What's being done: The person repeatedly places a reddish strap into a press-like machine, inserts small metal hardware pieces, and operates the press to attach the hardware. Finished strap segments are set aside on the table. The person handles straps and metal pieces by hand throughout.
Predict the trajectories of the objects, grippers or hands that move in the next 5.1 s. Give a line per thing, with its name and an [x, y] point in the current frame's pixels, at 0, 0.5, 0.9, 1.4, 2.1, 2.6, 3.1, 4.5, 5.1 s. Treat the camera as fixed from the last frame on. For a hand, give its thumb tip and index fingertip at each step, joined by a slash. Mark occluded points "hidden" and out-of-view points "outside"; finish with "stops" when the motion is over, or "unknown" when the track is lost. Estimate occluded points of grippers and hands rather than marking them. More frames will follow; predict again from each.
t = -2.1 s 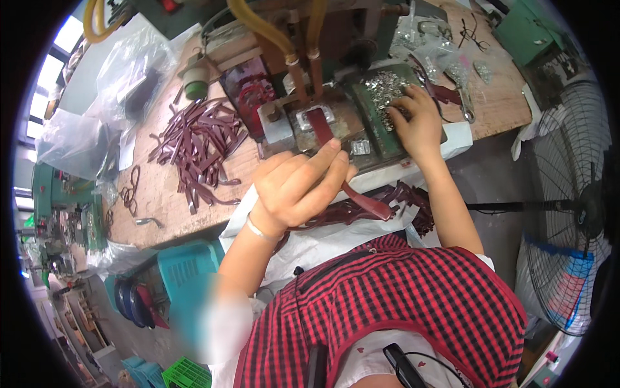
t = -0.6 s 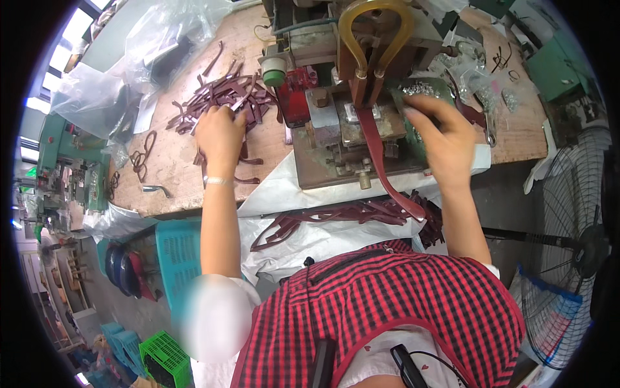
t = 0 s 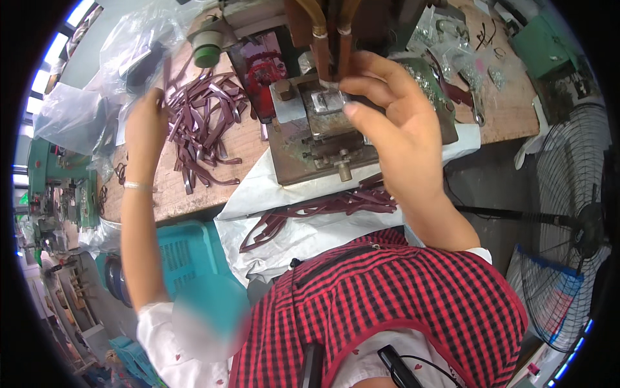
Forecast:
maroon curved strap: [165, 85] [344, 154] [356, 164] [354, 160] [354, 160] [354, 160] hidden hidden hidden
maroon curved strap: hidden hidden hidden hidden [213, 116] [206, 125] [351, 157] stops
left hand: [159, 103]/[161, 100] [346, 144]/[346, 134] [357, 150]/[360, 146] [307, 238]/[322, 234] [218, 122]/[213, 116] [189, 122]/[201, 129] [356, 163]/[351, 156] [216, 154]/[218, 154] [202, 122]/[197, 126]
right hand: [348, 107]/[353, 61] [409, 97]/[413, 94] [434, 81]/[434, 76] [430, 94]/[431, 87] [425, 104]/[425, 96] [343, 90]/[351, 68] [402, 105]/[406, 85] [414, 80]/[412, 73] [397, 95]/[394, 80]

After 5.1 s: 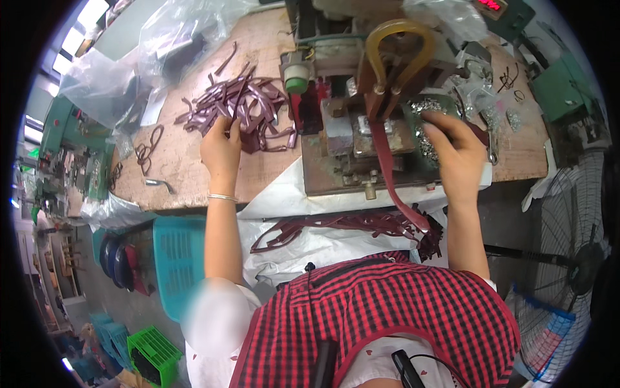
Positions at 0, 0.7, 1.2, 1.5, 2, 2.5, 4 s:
maroon curved strap: [232, 114] [304, 151] [380, 181] [385, 177] [383, 182] [383, 182] hidden
maroon curved strap: hidden hidden hidden hidden hidden [214, 142] [387, 183]
left hand: [236, 122]/[229, 125] [314, 162]/[311, 157] [389, 176]/[393, 174] [369, 193]/[377, 185] [264, 150]/[264, 144] [217, 148]/[215, 144] [361, 197]/[363, 191]
right hand: [426, 129]/[425, 114] [387, 125]/[395, 96] [432, 137]/[436, 131] [431, 119]/[431, 112] [431, 115]/[431, 108] [456, 153]/[457, 144] [449, 132]/[452, 130]

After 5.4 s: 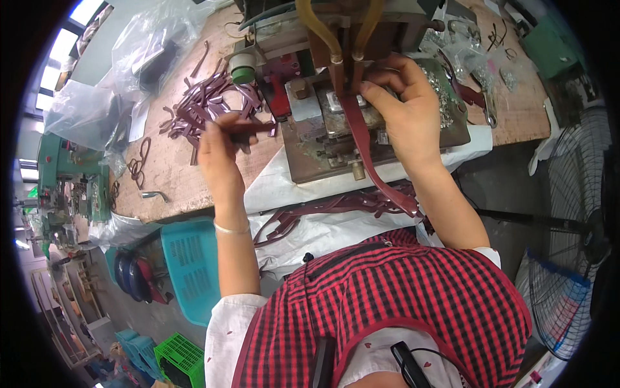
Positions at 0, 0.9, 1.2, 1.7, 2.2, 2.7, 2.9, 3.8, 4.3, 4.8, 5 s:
maroon curved strap: [231, 127] [367, 161] [369, 155] [366, 159] [366, 159] [366, 159] [366, 159] hidden hidden hidden hidden
maroon curved strap: hidden hidden hidden hidden [150, 135] [194, 112] [218, 121] [369, 155] stops
left hand: [207, 123]/[235, 117] [371, 154]/[372, 152] [376, 156]/[375, 148] [211, 139]/[216, 129] [156, 138]/[154, 132] [204, 112]/[207, 123] [219, 117]/[226, 127] [373, 157]/[376, 150] [267, 90]/[214, 69] [215, 141]/[213, 132] [217, 121]/[214, 115]
right hand: [363, 89]/[372, 63] [434, 90]/[439, 83] [436, 85]/[438, 81] [444, 91]/[443, 83] [433, 91]/[433, 84] [368, 89]/[373, 69] [358, 88]/[365, 65] [407, 101]/[409, 94] [411, 89]/[412, 84] [430, 103]/[428, 97] [413, 105]/[410, 95]

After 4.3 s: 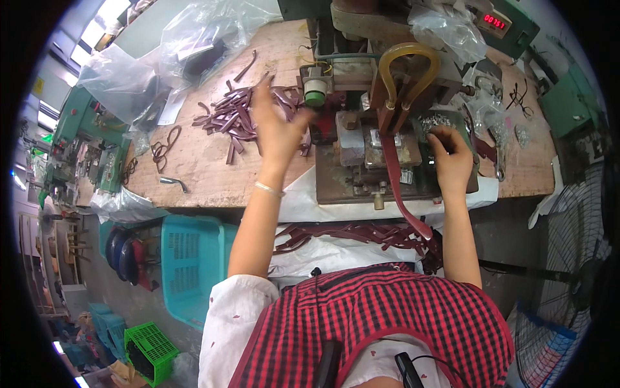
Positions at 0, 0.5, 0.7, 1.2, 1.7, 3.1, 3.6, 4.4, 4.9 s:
maroon curved strap: hidden hidden hidden [246, 123] [394, 194] [391, 191] [391, 191] hidden hidden
maroon curved strap: hidden hidden hidden hidden hidden hidden [277, 135] [396, 191] [396, 191]
left hand: [307, 114]/[264, 82] [246, 149]/[245, 140] [255, 131]/[253, 125] [278, 109]/[290, 99] [394, 186]/[400, 179] [229, 167]/[230, 165] [260, 146]/[266, 139] [393, 184]/[397, 182] [286, 181]/[289, 174]
right hand: [433, 137]/[434, 132] [447, 152]/[446, 146] [434, 152]/[432, 142] [394, 129]/[401, 109] [442, 155]/[446, 148] [442, 142]/[441, 136] [398, 130]/[407, 112] [442, 152]/[446, 143] [444, 144]/[448, 142]

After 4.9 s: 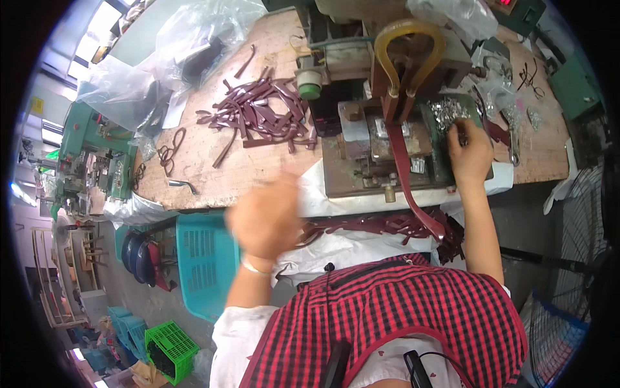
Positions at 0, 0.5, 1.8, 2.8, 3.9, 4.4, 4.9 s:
maroon curved strap: [227, 148] [228, 152] [248, 164] [262, 158] [352, 137] [401, 180] [401, 184]
small black device: hidden hidden [407, 248] [419, 223] hidden hidden hidden
left hand: [288, 179]/[290, 171] [231, 148]/[226, 151] [239, 156]/[250, 162] [278, 164]/[281, 163] [339, 148]/[338, 146] [404, 185]/[406, 179] [335, 166]/[312, 140]
right hand: [454, 128]/[459, 125] [462, 138]/[463, 132] [374, 251]/[371, 249] [362, 239]/[355, 233] [402, 167]/[413, 104] [461, 125]/[465, 127] [464, 136]/[467, 130]

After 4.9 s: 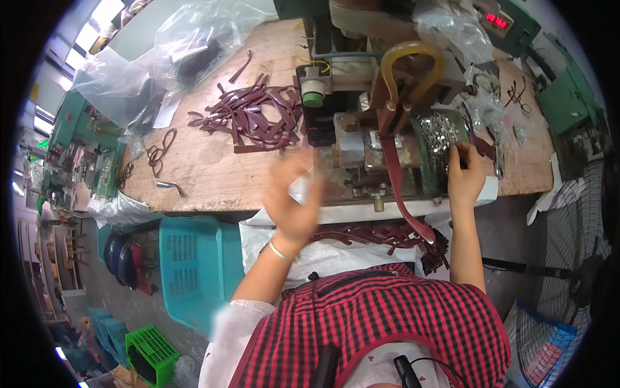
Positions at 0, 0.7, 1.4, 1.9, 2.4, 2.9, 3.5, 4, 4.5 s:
maroon curved strap: hidden hidden [237, 137] [397, 191] [395, 191] [395, 193] [395, 193] [395, 193] hidden
maroon curved strap: hidden hidden hidden hidden hidden hidden [227, 131] [223, 124] [375, 198]
left hand: [330, 175]/[311, 148] [243, 153]/[246, 148] [237, 134]/[240, 132] [402, 190]/[403, 184] [397, 196]/[400, 189] [267, 98]/[232, 78] [231, 136]/[225, 139] [257, 106]/[269, 107] [403, 200]/[403, 194]
right hand: [453, 152]/[455, 146] [437, 144]/[437, 136] [395, 129]/[405, 107] [435, 153]/[442, 139] [451, 138]/[453, 134] [443, 145]/[442, 138] [453, 166]/[452, 156] [394, 129]/[403, 108] [437, 155]/[443, 147]

